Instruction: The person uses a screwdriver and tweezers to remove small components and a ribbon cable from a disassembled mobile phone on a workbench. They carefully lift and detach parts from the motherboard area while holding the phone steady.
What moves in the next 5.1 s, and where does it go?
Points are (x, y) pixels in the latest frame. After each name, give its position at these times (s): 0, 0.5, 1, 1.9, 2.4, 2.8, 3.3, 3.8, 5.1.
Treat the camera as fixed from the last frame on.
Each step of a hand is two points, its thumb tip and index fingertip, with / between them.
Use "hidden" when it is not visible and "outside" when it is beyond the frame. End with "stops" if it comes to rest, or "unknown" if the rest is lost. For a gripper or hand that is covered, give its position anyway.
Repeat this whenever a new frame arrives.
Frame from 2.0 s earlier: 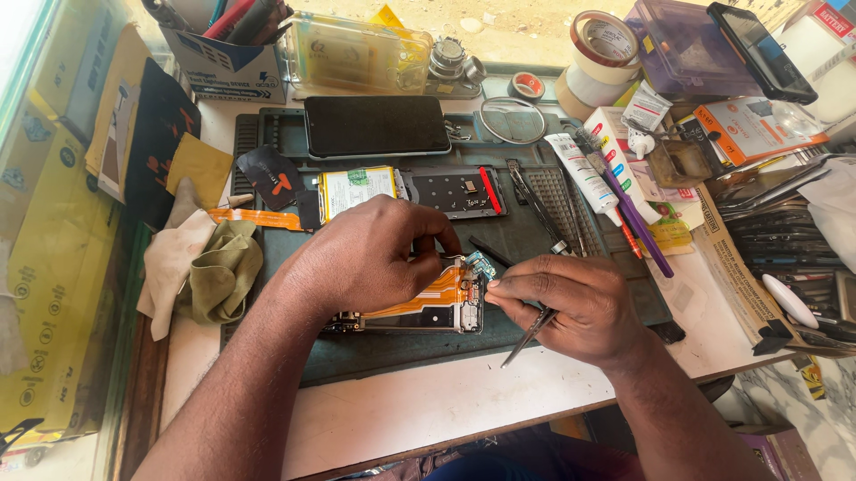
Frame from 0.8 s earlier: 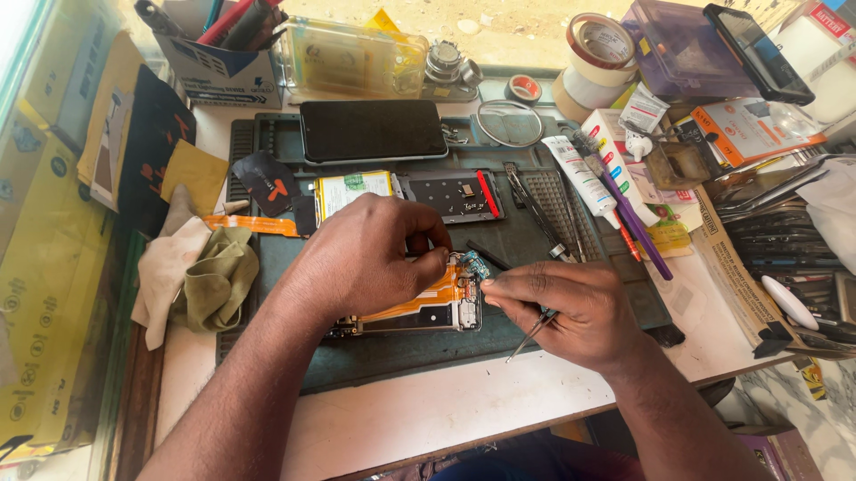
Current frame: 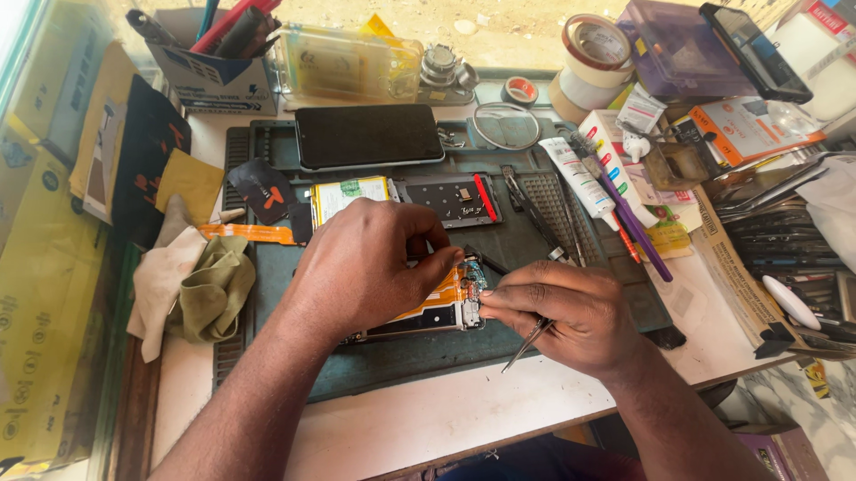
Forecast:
disassembled phone frame with orange ribbon cable: (408, 302) (406, 303) (404, 306) (406, 304) (404, 304) (403, 307) (404, 299) (423, 268) (445, 239)
metal tweezers: (534, 338) (534, 337) (530, 336) (530, 330) (525, 329) (522, 333) (520, 324) (515, 286) (529, 235)
small green circuit board: (476, 275) (473, 278) (470, 278) (471, 272) (468, 274) (467, 277) (465, 269) (469, 216) (461, 179)
left hand: (455, 259)/(431, 258) (452, 262)/(427, 261) (449, 261)/(423, 259) (447, 258)/(427, 254) (448, 256)/(425, 256) (453, 260)/(424, 261) (448, 253)/(422, 252) (444, 204)/(433, 204) (423, 178)/(435, 164)
right hand: (490, 316)/(486, 293) (487, 320)/(480, 298) (487, 318)/(484, 297) (487, 310)/(485, 292) (485, 313)/(480, 295) (482, 318)/(475, 299) (476, 315)/(474, 286) (482, 255)/(486, 235) (493, 191)/(492, 167)

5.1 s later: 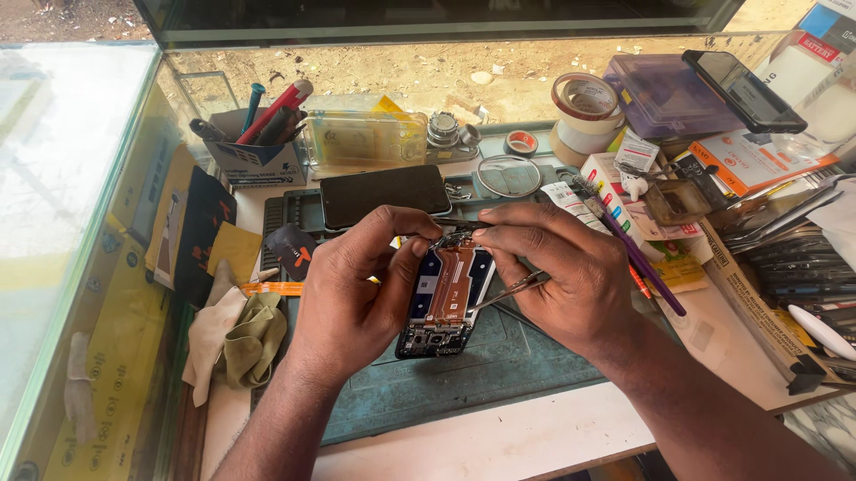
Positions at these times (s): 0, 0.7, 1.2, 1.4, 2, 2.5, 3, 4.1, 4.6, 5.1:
metal tweezers: (520, 286) (515, 295) (508, 311) (507, 316) (504, 319) (504, 313) (502, 307) (518, 267) (517, 259) (524, 262)
left hand: (420, 242)/(430, 230) (430, 254)/(416, 246) (429, 253)/(404, 260) (427, 254)/(400, 262) (428, 255)/(399, 262) (425, 253)/(398, 261) (427, 251)/(400, 259) (417, 238)/(398, 239) (416, 234)/(414, 220) (419, 243)/(417, 228)
right hand: (486, 248)/(480, 228) (479, 253)/(477, 228) (475, 264)/(478, 242) (479, 274)/(474, 251) (475, 271)/(473, 251) (467, 268)/(471, 246) (466, 261)/(470, 246) (471, 241)/(471, 221) (466, 241)/(470, 216) (469, 245)/(479, 227)

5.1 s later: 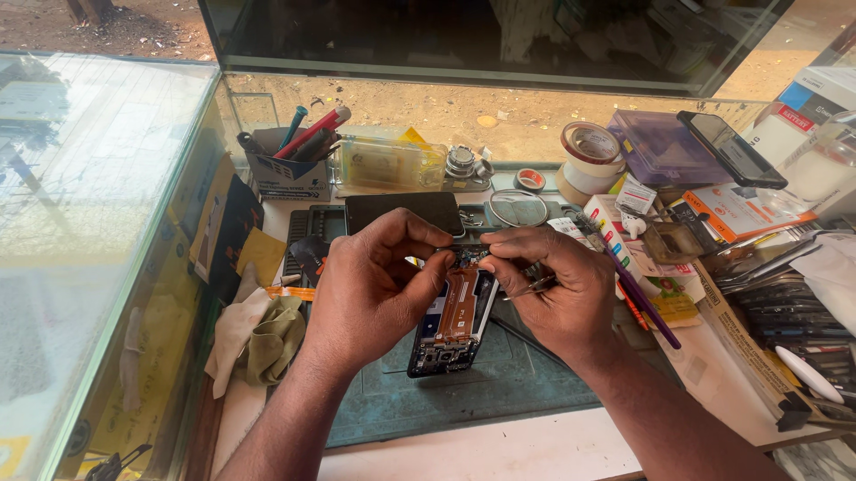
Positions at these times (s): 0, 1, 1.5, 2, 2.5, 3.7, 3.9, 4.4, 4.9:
small green circuit board: (468, 255) (470, 260) (473, 270) (471, 270) (467, 270) (463, 273) (458, 275) (465, 269) (468, 267)
left hand: (444, 259)/(442, 245) (443, 262)/(440, 252) (452, 271)/(449, 255) (448, 272)/(453, 255) (440, 282)/(454, 256) (448, 280)/(451, 261) (449, 296)/(457, 264) (456, 278)/(459, 266) (456, 275)/(453, 267)
right hand: (487, 265)/(498, 249) (487, 266)/(478, 250) (494, 277)/(487, 267) (494, 276)/(487, 263) (493, 280)/(487, 263) (483, 283)/(479, 265) (481, 285)/(477, 267) (488, 281)/(480, 265) (488, 280)/(482, 263)

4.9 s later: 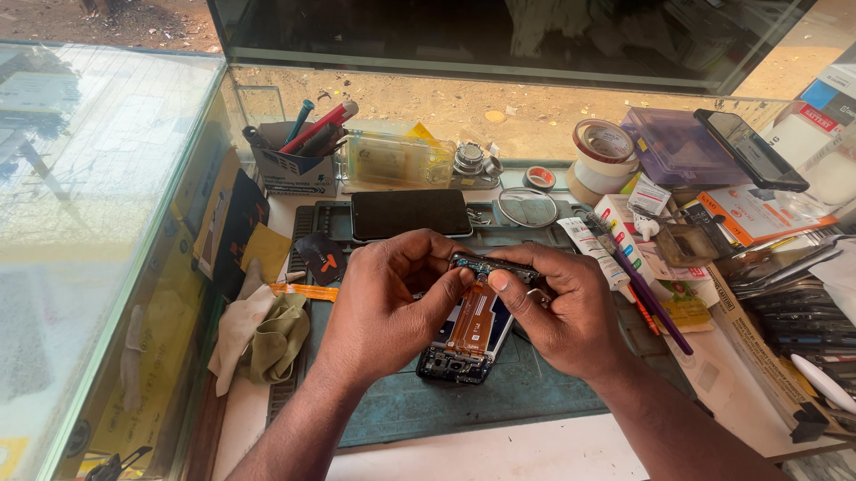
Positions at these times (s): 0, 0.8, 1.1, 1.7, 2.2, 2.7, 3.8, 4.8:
metal tweezers: (540, 297) (546, 284) (547, 286) (551, 277) (546, 277) (548, 281) hidden hidden
left hand: (464, 275)/(461, 267) (463, 270)/(464, 255) (461, 276)/(465, 261) (468, 282)/(467, 273) (464, 271)/(468, 255) (469, 275)/(481, 254) (476, 285)/(485, 260) (476, 282)/(487, 260)

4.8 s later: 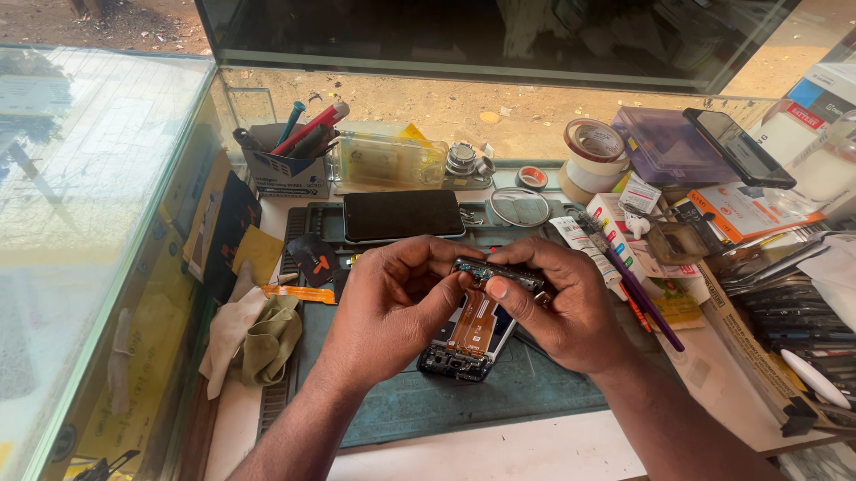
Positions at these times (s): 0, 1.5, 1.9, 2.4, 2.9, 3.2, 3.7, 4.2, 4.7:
metal tweezers: hidden (548, 285) (549, 286) (554, 278) (550, 284) (549, 288) (556, 290) (547, 293) (536, 313)
right hand: (498, 288)/(494, 270) (509, 286)/(501, 265) (507, 295)/(503, 262) (512, 280)/(507, 252) (509, 284)/(507, 256) (509, 288)/(503, 262) (505, 293)/(505, 264) (503, 293)/(503, 268) (499, 299)/(497, 271)

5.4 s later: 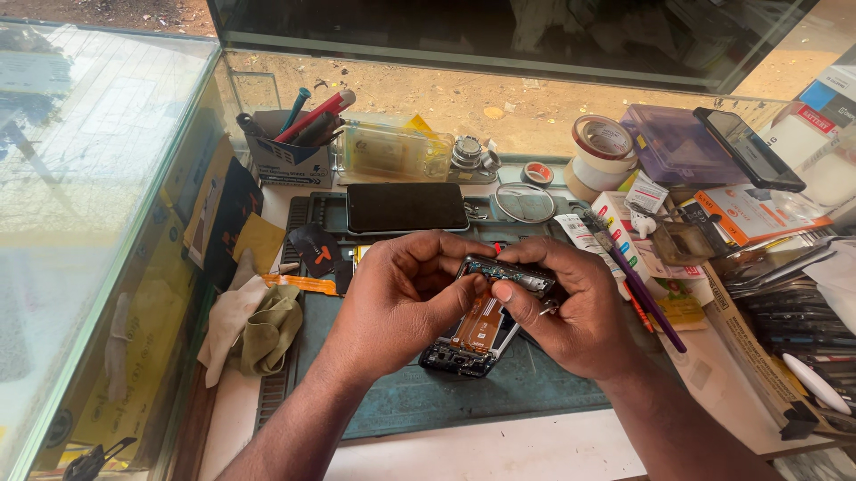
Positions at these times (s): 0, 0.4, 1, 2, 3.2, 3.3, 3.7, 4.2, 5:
metal tweezers: (546, 311) (542, 314) (542, 314) (553, 303) (567, 288) (567, 287) (573, 283) (562, 275) (579, 267)
left hand: (480, 282)/(490, 257) (480, 282)/(487, 258) (483, 287)/(491, 259) (498, 298)/(497, 268) (498, 293)/(503, 257) (499, 296)/(505, 256) (501, 298)/(500, 263) (492, 286)/(490, 250) (505, 292)/(502, 258)
right hand: (503, 293)/(503, 268) (501, 297)/(500, 270) (502, 297)/(503, 273) (506, 284)/(516, 273) (513, 284)/(518, 267) (512, 284)/(517, 269) (512, 285)/(516, 268) (505, 277)/(507, 256) (512, 278)/(519, 261)

